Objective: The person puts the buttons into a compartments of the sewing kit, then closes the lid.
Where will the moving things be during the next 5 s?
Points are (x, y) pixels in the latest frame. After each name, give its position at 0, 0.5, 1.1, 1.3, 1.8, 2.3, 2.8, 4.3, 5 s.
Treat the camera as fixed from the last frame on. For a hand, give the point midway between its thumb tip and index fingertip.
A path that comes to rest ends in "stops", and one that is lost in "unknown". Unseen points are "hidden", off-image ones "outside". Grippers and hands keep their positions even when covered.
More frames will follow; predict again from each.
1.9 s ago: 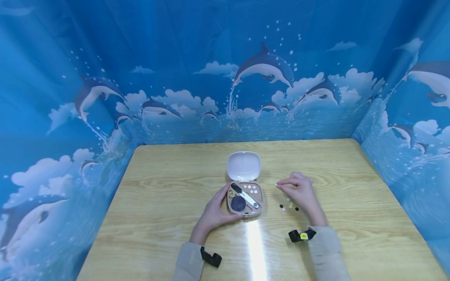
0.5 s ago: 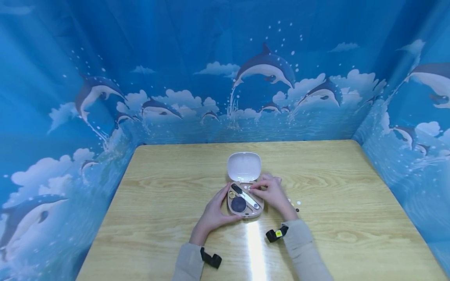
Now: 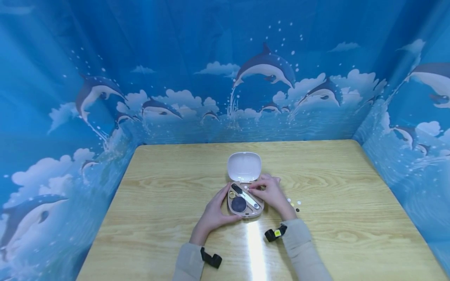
right hand: (248, 190) (247, 190) (253, 186) (257, 186) (272, 185) (286, 191) (289, 199) stops

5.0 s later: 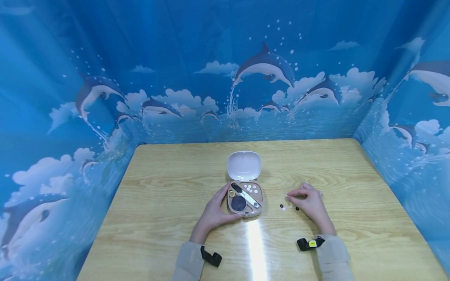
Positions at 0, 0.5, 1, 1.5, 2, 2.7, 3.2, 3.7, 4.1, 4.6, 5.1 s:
small cream button: (287, 198) (283, 193) (273, 189) (262, 189) (254, 193) (253, 192) (251, 190) stops
right hand: (287, 197) (283, 193) (273, 189) (261, 190) (254, 194) (253, 194) (251, 192) (250, 190) (252, 189) (258, 184) (270, 183)

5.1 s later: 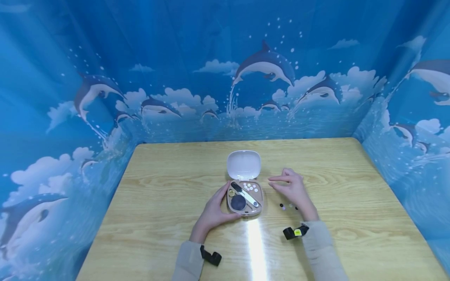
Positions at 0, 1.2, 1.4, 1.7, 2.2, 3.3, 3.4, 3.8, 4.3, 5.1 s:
small black button: (281, 205) (281, 205) (281, 205) (281, 205) (280, 205) (280, 204) (279, 204) (277, 201) (273, 192) (258, 188)
right hand: (270, 182) (282, 203) (282, 206) (281, 207) (280, 207) (280, 205) (279, 205) (277, 202) (274, 195) (258, 189)

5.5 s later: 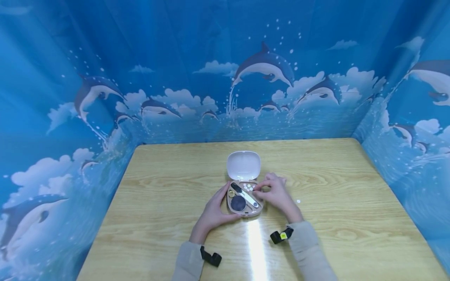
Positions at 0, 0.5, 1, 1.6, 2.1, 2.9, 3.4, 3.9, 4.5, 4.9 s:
right hand: (253, 192) (252, 194) (252, 193) (254, 192) (265, 192) (280, 202) (283, 207) stops

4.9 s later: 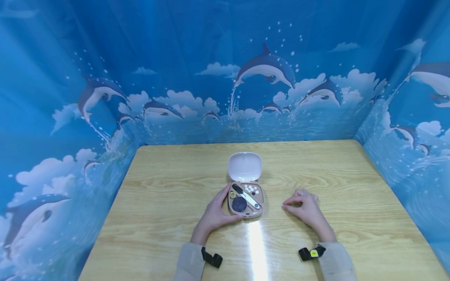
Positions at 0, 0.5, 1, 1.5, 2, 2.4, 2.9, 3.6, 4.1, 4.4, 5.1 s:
small pale pink button: (283, 207) (280, 201) (272, 193) (263, 190) (258, 195) stops
right hand: (283, 207) (280, 202) (272, 194) (263, 191) (257, 195) (256, 197) (256, 197) (259, 195) (267, 191) (273, 191) (290, 194)

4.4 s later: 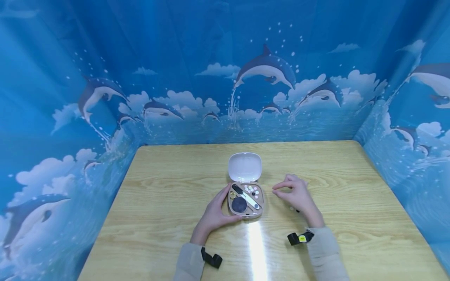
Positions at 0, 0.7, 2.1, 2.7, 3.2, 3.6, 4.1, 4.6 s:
small white button: (300, 203) (300, 203) (299, 203) (299, 203) (298, 199) (296, 194) (286, 190) (273, 189)
right hand: (273, 191) (290, 194) (300, 204) (301, 204) (300, 201) (297, 195) (288, 191) (274, 190)

